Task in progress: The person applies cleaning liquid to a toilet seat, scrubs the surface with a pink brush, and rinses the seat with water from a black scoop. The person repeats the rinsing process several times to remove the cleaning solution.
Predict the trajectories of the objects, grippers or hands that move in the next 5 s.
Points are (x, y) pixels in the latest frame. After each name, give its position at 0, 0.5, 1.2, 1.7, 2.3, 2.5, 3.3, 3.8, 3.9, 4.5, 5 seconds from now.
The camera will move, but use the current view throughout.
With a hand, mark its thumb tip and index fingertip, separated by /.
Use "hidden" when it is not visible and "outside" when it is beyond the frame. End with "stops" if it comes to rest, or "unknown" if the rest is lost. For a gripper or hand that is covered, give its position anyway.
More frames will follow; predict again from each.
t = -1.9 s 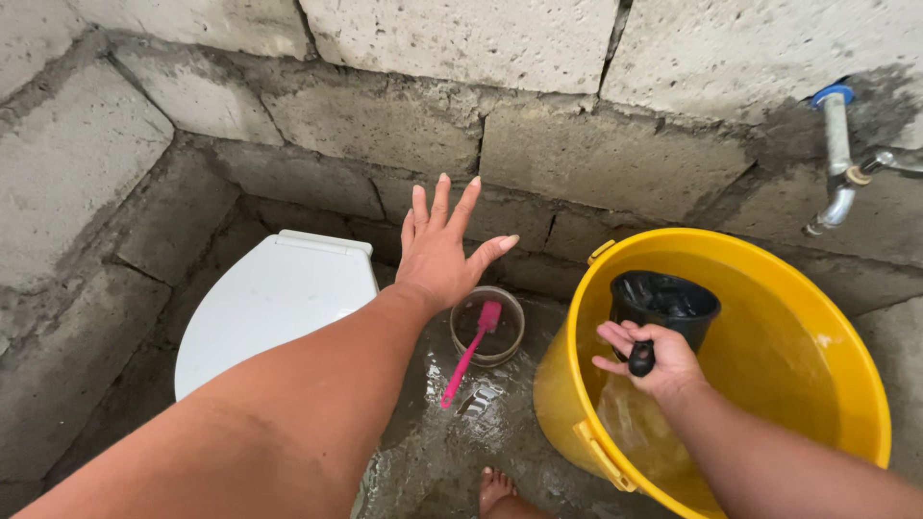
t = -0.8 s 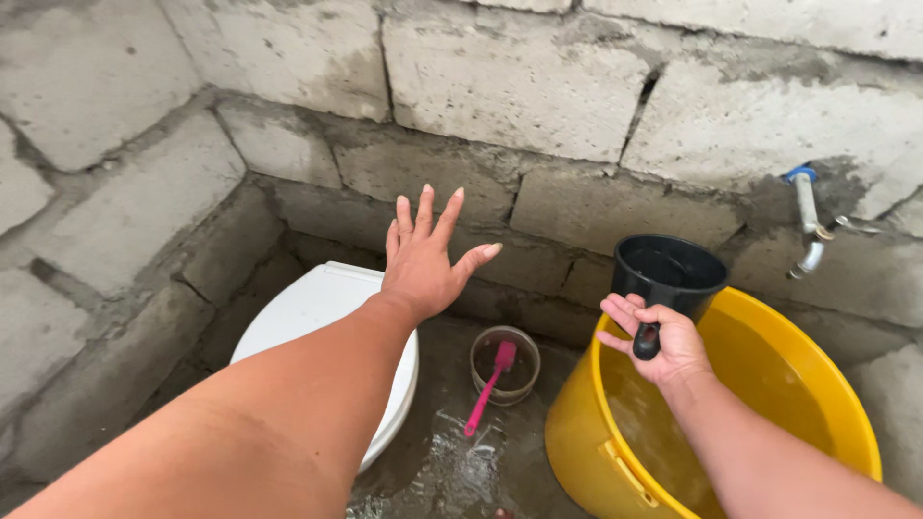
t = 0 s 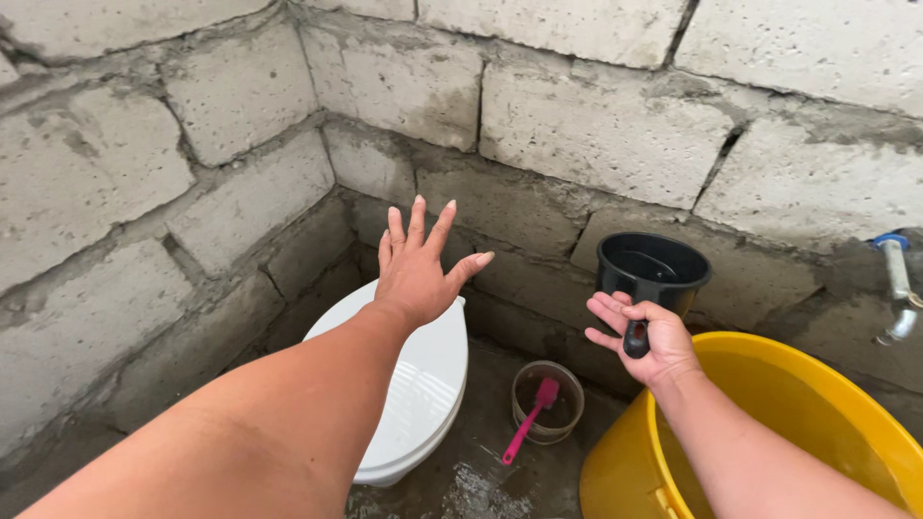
black plastic water scoop: (650, 278) (603, 265) (519, 242) (487, 233) (479, 219) (470, 215) (445, 202) (452, 201) (456, 201) (474, 190) (466, 194)
left hand: (486, 260)/(449, 203) (458, 262)/(419, 205) (417, 262)/(373, 209) (390, 264)/(344, 213) (373, 262)/(325, 211) (368, 262)/(321, 211) (360, 264)/(311, 213) (361, 264)/(310, 213) (361, 263)/(311, 214) (364, 261)/(315, 211) (367, 262)/(320, 213)
right hand: (628, 309)/(617, 293) (590, 302)/(576, 287) (511, 298)/(499, 284) (480, 296)/(472, 281) (467, 281)/(465, 269) (460, 279)/(456, 268) (441, 278)/(435, 263) (441, 271)/(438, 257) (442, 269)/(441, 256) (457, 264)/(460, 268) (453, 274)/(457, 272)

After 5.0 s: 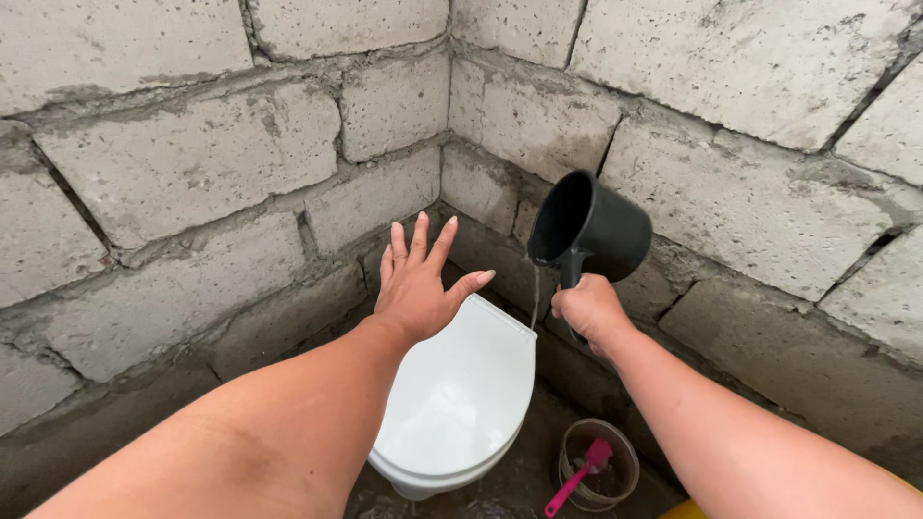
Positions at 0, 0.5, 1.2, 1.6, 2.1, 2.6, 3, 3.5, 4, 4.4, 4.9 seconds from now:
black plastic water scoop: (588, 231) (576, 220) (589, 216) (643, 232) (682, 287) (780, 338) (879, 403) outside outside outside outside
left hand: (488, 277)/(453, 220) (487, 278)/(450, 220) (508, 290)/(472, 229) (533, 296)/(500, 232) (587, 301)/(557, 233) (667, 327)/(642, 252) (739, 364)/(716, 283) (787, 405)/(765, 318) (811, 440)/(792, 351) (830, 465)/(813, 374) (832, 472)/(809, 384)
right hand: (556, 306)/(561, 305) (545, 302)/(550, 301) (573, 316)/(576, 310) (599, 322)/(608, 324) (647, 348)/(660, 342) (738, 388)/(757, 393) (822, 447)/(838, 461) (878, 514)/outside outside outside outside

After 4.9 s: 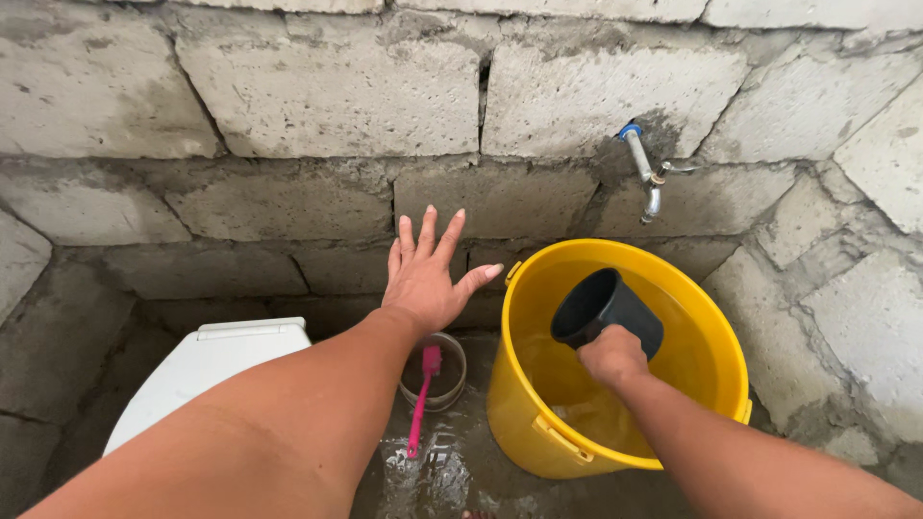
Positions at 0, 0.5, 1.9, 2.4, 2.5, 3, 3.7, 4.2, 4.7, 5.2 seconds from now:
black plastic water scoop: (607, 313) (621, 311) (583, 284) (562, 247) (546, 237) (406, 201) (218, 210) (171, 200) (181, 164) (252, 143)
right hand: (582, 353)/(596, 350) (601, 348)/(608, 343) (576, 318)/(589, 322) (549, 294)/(562, 294) (535, 286)/(548, 280) (419, 267)/(434, 250) (282, 290)/(283, 262) (258, 288)/(249, 264) (275, 270)/(263, 249) (328, 255)/(312, 216)

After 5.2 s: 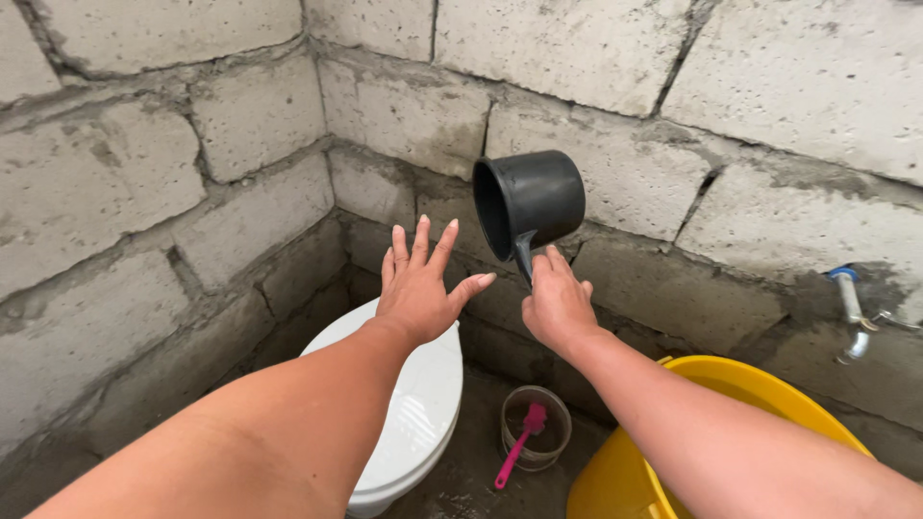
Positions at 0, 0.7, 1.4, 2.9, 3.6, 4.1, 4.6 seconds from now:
black plastic water scoop: (528, 205) (632, 247) (735, 354) (733, 453) hidden hidden hidden
left hand: (488, 280)/(453, 222) (563, 296)/(532, 232) (639, 344)/(613, 277) (594, 308)/(565, 249) (487, 285)/(454, 231) (426, 267)/(392, 222) (392, 258)/(360, 215)
right hand: (537, 300)/(538, 267) (614, 335)/(628, 304) (692, 418)/(724, 398) (635, 358)/(669, 331) (486, 280)/(501, 225) (433, 266)/(447, 211) (402, 268)/(416, 210)

